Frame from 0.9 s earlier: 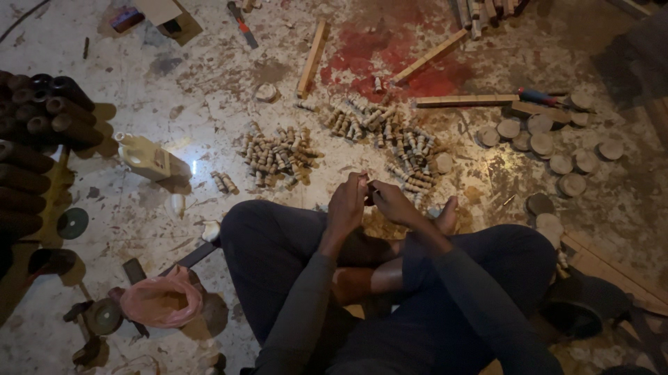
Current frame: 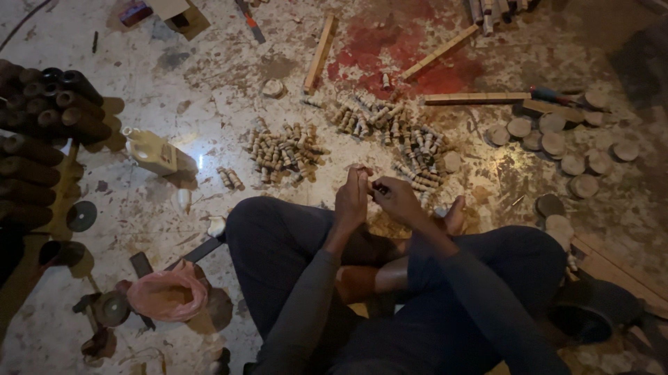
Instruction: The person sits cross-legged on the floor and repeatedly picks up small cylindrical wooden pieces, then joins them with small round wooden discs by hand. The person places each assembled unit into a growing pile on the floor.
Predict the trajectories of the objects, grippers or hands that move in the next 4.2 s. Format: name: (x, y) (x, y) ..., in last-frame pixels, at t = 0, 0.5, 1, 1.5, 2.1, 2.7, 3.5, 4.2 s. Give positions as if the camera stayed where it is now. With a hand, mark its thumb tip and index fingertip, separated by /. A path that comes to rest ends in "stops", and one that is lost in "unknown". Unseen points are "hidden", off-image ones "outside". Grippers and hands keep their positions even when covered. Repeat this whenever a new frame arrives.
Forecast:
small turned wooden peg: (373, 186) (371, 185) (373, 184) (375, 184) (368, 180) (370, 182) (372, 184) (374, 169)
left hand: (363, 175)/(367, 173) (363, 171)/(367, 169) (364, 171)/(369, 171) (368, 175)/(372, 174) (360, 169)/(367, 173) (363, 171)/(367, 170) (367, 170)/(370, 171) (347, 162)/(359, 168)
right hand: (373, 192)/(373, 188) (370, 186)/(367, 191) (369, 187)/(369, 186) (371, 187)/(368, 190) (372, 190)/(374, 186) (375, 190)/(376, 187) (375, 191)/(379, 188) (383, 178)/(383, 172)

